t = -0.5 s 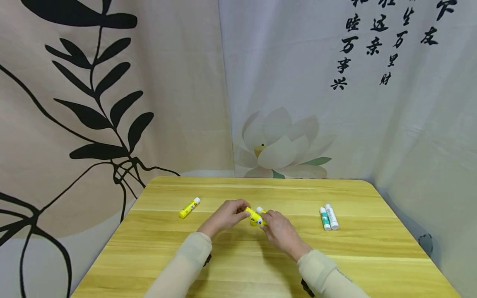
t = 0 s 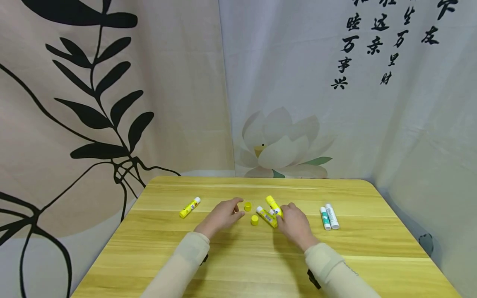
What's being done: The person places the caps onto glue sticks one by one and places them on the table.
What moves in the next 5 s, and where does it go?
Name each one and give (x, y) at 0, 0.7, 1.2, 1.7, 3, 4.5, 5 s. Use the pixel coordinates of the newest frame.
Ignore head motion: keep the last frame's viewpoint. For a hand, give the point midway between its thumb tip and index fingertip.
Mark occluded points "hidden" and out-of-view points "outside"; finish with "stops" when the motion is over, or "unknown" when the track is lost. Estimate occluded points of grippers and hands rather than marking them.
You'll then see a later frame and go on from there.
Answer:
thick yellow glue stick: (276, 209) (312, 211) (316, 212) hidden (319, 220) stops
yellow glue stick cap: (270, 199) (312, 206) (316, 208) stops
yellow glue stick: (274, 214) (274, 214) (274, 214) (274, 214) (280, 209) (262, 215) (274, 211)
yellow glue stick cap: (254, 220) (254, 220) (254, 220) (254, 220) (256, 219) (253, 210) (268, 201)
left hand: (241, 206) (229, 210) (228, 212) (228, 212) (255, 219) (251, 209) (251, 204)
right hand: (277, 214) (314, 221) (318, 221) (294, 213) (282, 214) (262, 217) (275, 217)

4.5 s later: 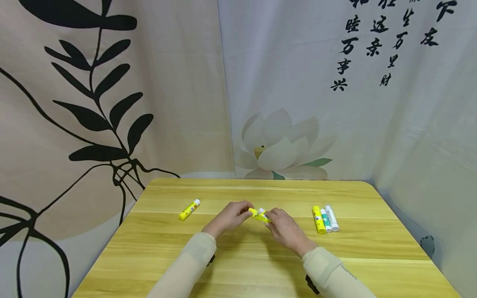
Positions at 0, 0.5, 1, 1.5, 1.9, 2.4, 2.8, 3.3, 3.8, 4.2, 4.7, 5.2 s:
yellow glue stick: (262, 217) (274, 213) (302, 212) (307, 218) (311, 222) stops
yellow glue stick cap: (253, 212) (268, 202) (300, 207) (305, 208) (309, 209) stops
yellow glue stick: (263, 212) (263, 212) (263, 212) (263, 212) (263, 212) (267, 218) (265, 214) (262, 215) (261, 214) (260, 215) (258, 221) (262, 217)
yellow glue stick cap: (229, 211) (229, 211) (229, 211) (229, 211) (229, 211) (227, 211) (228, 210) (228, 210) (242, 212) (244, 214) (247, 217) (254, 210)
left hand: (251, 211) (251, 206) (232, 211) (230, 212) (230, 212) (225, 210) (224, 210) (225, 213) (240, 214) (244, 215) (245, 219) (244, 215)
right hand: (262, 219) (274, 219) (303, 224) (305, 218) (278, 215) (269, 221) (267, 218) (264, 216) (263, 215) (261, 216) (258, 221) (263, 221)

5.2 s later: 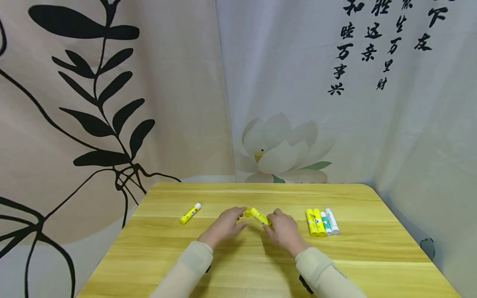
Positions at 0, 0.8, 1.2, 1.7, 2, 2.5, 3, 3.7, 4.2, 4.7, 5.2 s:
yellow glue stick: (262, 219) hidden hidden (303, 222) stops
yellow glue stick cap: (254, 212) (302, 211) stops
yellow glue stick: (191, 214) (191, 214) (191, 214) (193, 211) (194, 211) (198, 207) (213, 206) (246, 212) (248, 217) (259, 213) (280, 217)
yellow glue stick cap: (247, 213) (247, 213) (247, 213) (247, 213) (247, 213) (247, 213) (249, 208) (257, 208) (256, 216) (267, 208) (282, 212)
left hand: (245, 218) (235, 224) (212, 211) (190, 217) (189, 217) (193, 214) (207, 212) (238, 217) (242, 222) (254, 219) (273, 224)
right hand: (264, 223) (299, 223) (289, 220) (271, 217) (260, 214) (249, 213) (245, 210) (252, 211) (252, 220) (272, 200) (298, 188)

